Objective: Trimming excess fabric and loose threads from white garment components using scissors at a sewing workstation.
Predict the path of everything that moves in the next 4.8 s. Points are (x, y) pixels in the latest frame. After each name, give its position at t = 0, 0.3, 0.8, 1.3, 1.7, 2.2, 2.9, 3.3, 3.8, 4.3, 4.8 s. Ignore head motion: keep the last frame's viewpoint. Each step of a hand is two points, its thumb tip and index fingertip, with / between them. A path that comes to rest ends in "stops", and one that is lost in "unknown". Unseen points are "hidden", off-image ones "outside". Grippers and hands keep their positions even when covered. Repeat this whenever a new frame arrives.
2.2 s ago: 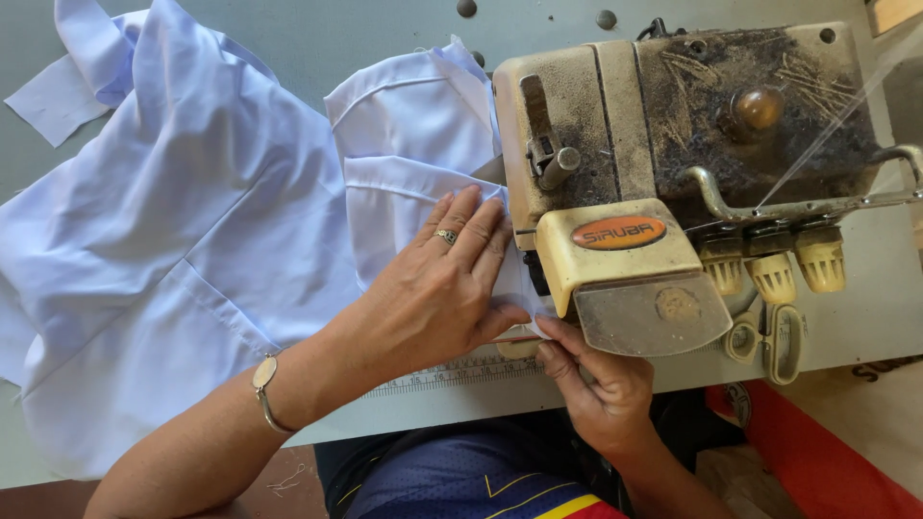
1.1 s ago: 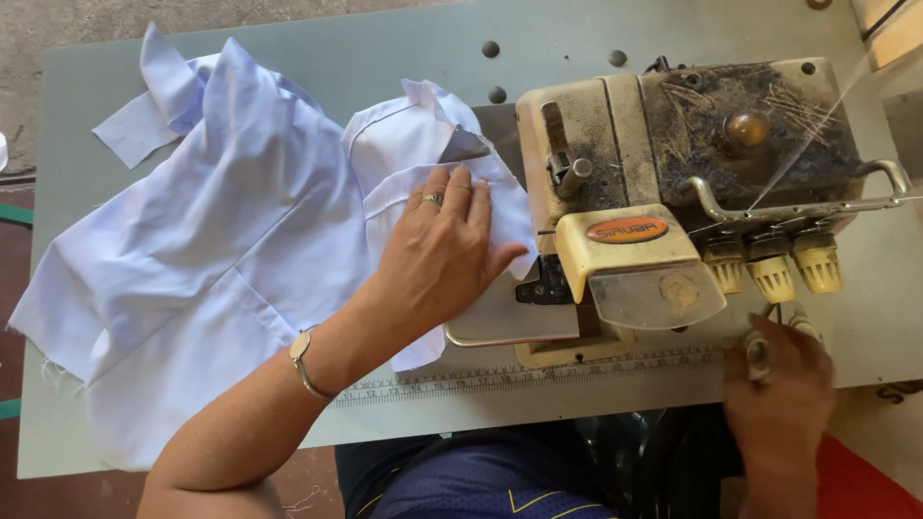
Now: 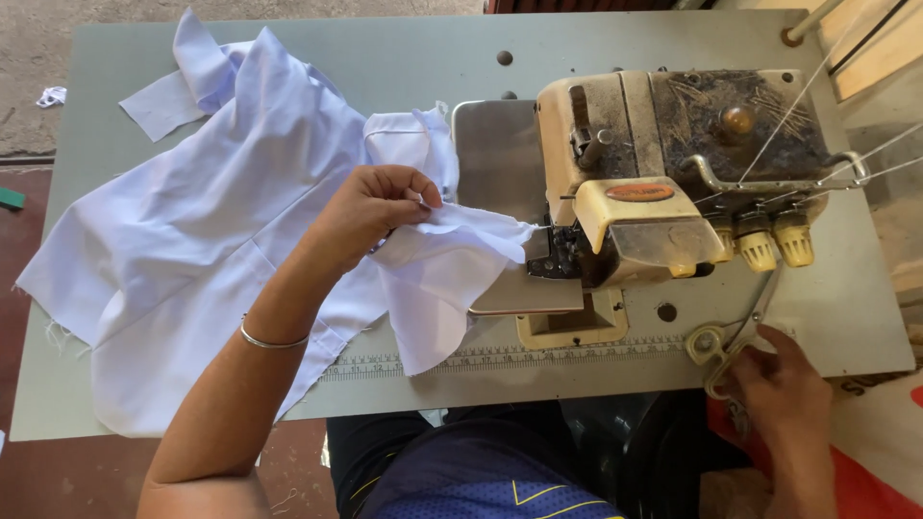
cream-handled scissors: (733, 340) (737, 342) (739, 350) (732, 316) (732, 319) (790, 413) (786, 409) (680, 421) (577, 368) (570, 358) (773, 445)
left hand: (424, 214)/(435, 207) (442, 218)/(443, 217) (443, 214)/(422, 232) (442, 202)/(432, 222) (438, 206)/(427, 223) (442, 210)/(415, 223) (442, 212)/(424, 229) (441, 210)/(426, 229) (444, 216)/(428, 239) (439, 210)/(425, 231) (441, 210)/(427, 229)
right hand: (737, 355)/(763, 329) (716, 349)/(756, 325) (722, 362)/(738, 348) (710, 331)/(730, 312) (714, 334)/(734, 306) (808, 434)/(805, 381) (788, 433)/(784, 399) (777, 467)/(685, 417) (610, 402)/(581, 359) (592, 394)/(577, 348) (790, 487)/(772, 426)

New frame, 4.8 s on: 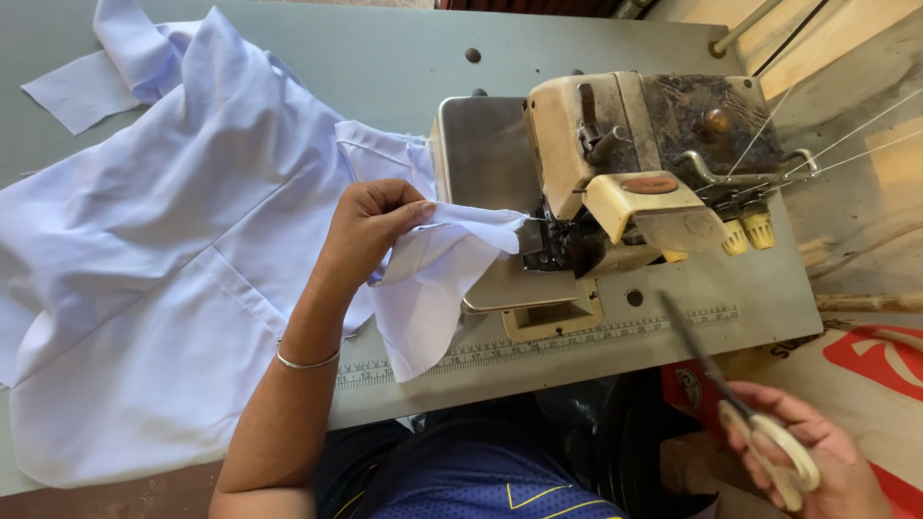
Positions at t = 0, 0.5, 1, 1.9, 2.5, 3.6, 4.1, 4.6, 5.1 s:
cream-handled scissors: (733, 404) (695, 303) (705, 334) (711, 371) (518, 406) (698, 313) (708, 331) stops
small white fabric piece: (433, 274) (434, 284) (445, 309) (423, 246) stops
small white fabric piece: (384, 154) (384, 154) (384, 154) (363, 243) (294, 355) (444, 355) (464, 351) (467, 361) (464, 365)
left hand: (431, 205)/(418, 225) (435, 214)/(435, 209) (436, 266)/(424, 277) (324, 182)/(312, 184) (226, 329)/(231, 322) (519, 376)/(499, 387) (510, 377)/(512, 387) (512, 376)/(511, 394) (507, 374)/(514, 385)
right hand: (750, 438)/(730, 388) (679, 317)/(699, 294) (658, 303)/(650, 297) (702, 400)/(722, 377) (569, 420)/(511, 365) (678, 332)/(679, 337) (520, 398)/(524, 363) (526, 395)/(522, 366) (534, 397)/(522, 368)

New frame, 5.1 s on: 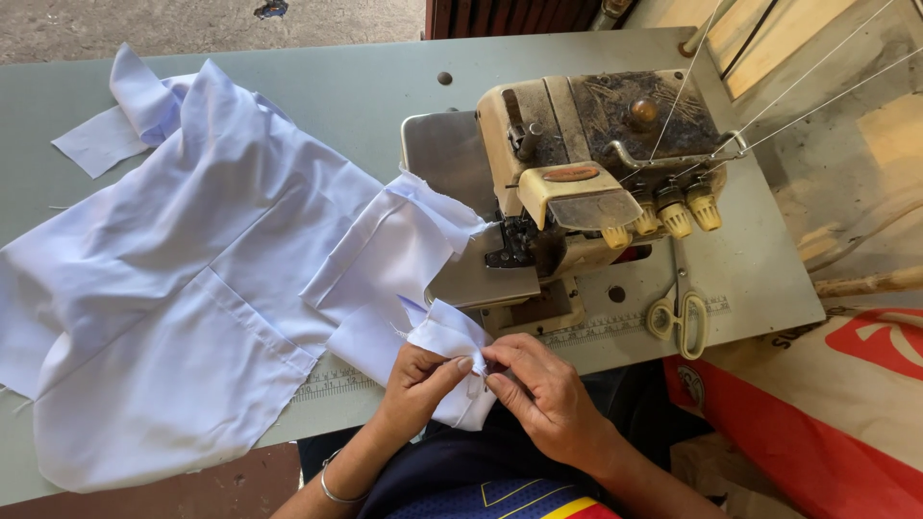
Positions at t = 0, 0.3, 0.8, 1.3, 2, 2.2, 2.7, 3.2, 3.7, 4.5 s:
left hand: (470, 360)/(480, 371) (478, 363)/(482, 382) (475, 364)/(471, 388) (473, 366)/(482, 383) (470, 363)/(483, 374) (471, 362)/(481, 377) (486, 349)/(476, 375) (479, 349)/(475, 367) (482, 355)/(479, 348) (463, 355)/(455, 337)
right hand: (492, 377)/(482, 352) (513, 349)/(516, 303) (531, 278)/(561, 206) (593, 270)/(646, 186) (704, 174)/(774, 104) (703, 176)/(755, 100) (601, 324)/(591, 305) (493, 363)/(488, 344) (497, 362)/(486, 340) (504, 342)/(500, 351)

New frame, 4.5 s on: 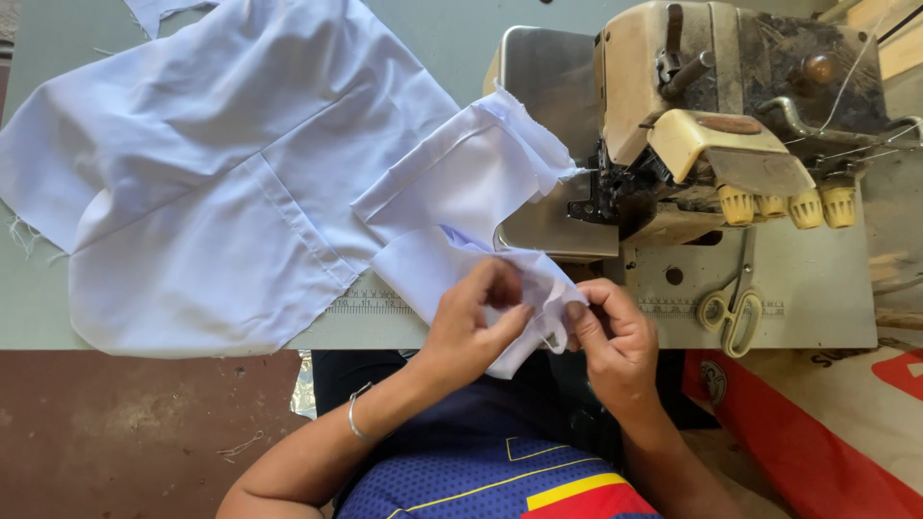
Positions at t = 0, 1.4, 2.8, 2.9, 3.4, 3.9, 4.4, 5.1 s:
small white fabric piece: (476, 281) (514, 267) (521, 262) (522, 262) (519, 261) (521, 259) (522, 262) (522, 250)
left hand: (522, 305)/(515, 284) (575, 229)/(592, 231) (574, 216)/(595, 209) (575, 217)/(596, 211) (575, 219)/(595, 212) (583, 212)/(599, 202) (597, 225)/(596, 201) (589, 192)/(588, 171)
right hand: (571, 300)/(563, 309) (578, 304)/(569, 286) (584, 292)/(577, 274) (585, 291)/(578, 273) (585, 291)/(578, 273) (592, 287)/(586, 269) (598, 287)/(596, 266) (601, 264)/(603, 245)

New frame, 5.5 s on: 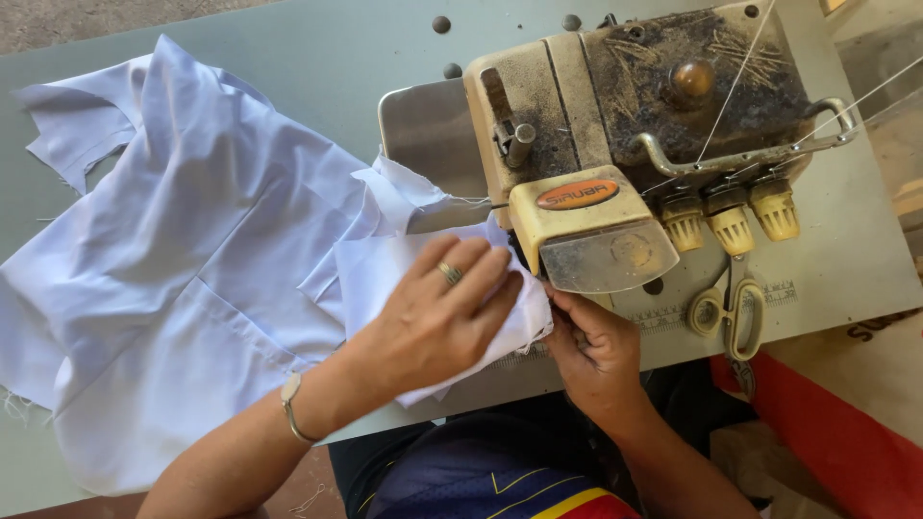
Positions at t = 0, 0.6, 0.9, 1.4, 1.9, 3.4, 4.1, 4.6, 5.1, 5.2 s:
cream-handled scissors: (731, 303) (731, 303) (731, 303) (731, 303) (731, 303) (676, 313) (699, 300) (736, 384) (510, 382) (503, 371)
small white fabric piece: (425, 296) (413, 288) (418, 281) (423, 275) (418, 263) (416, 316) (414, 322) (423, 321) (407, 332) (406, 330)
left hand: (514, 281)/(522, 277) (518, 335)/(538, 296) (525, 347)/(530, 300) (511, 332)/(527, 298) (507, 320)/(524, 279) (438, 177)/(448, 193) (436, 215)/(437, 244) (444, 230)/(444, 241) (430, 221)/(431, 242) (432, 220)/(431, 242)
right hand: (545, 312)/(540, 284) (546, 317)/(538, 300) (544, 322)/(537, 300) (543, 319)/(537, 295) (542, 314)/(538, 284) (701, 322)/(713, 297) (694, 308)/(733, 269) (751, 393)/(746, 363) (569, 404)/(546, 357) (557, 390)/(539, 347)

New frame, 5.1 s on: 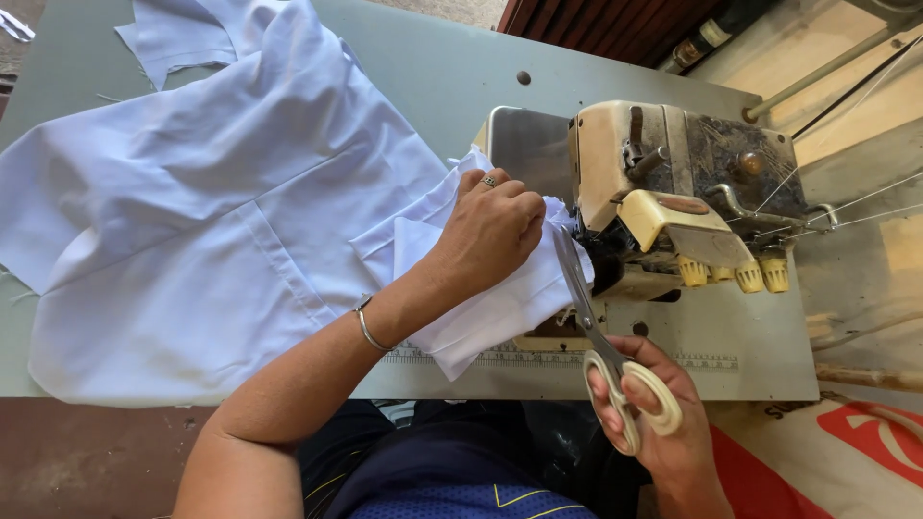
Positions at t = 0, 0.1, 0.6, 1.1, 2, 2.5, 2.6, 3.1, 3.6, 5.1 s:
cream-handled scissors: (601, 343) (595, 335) (577, 354) (533, 287) (706, 415) (711, 373) (706, 369) (696, 367) stops
small white fabric piece: (490, 296) (491, 293) (487, 281) (487, 281) (497, 254) (496, 253) (496, 250) (501, 239) (500, 239) (494, 228)
left hand: (529, 211)/(525, 228) (532, 211)/(525, 228) (475, 142)/(474, 146) (470, 180)/(469, 169) (599, 323)/(629, 306) (577, 312)/(592, 281) (567, 314)/(588, 283) (564, 297)/(584, 280) (567, 298)/(582, 276) (562, 251)/(577, 214)
right hand: (625, 383)/(603, 345) (616, 371)/(597, 337) (584, 404)/(577, 342) (545, 342)/(549, 290) (690, 448)/(707, 405) (698, 381)/(716, 366) (692, 380)/(714, 363) (684, 382)/(706, 358) (681, 382)/(705, 357) (687, 373)/(713, 349)

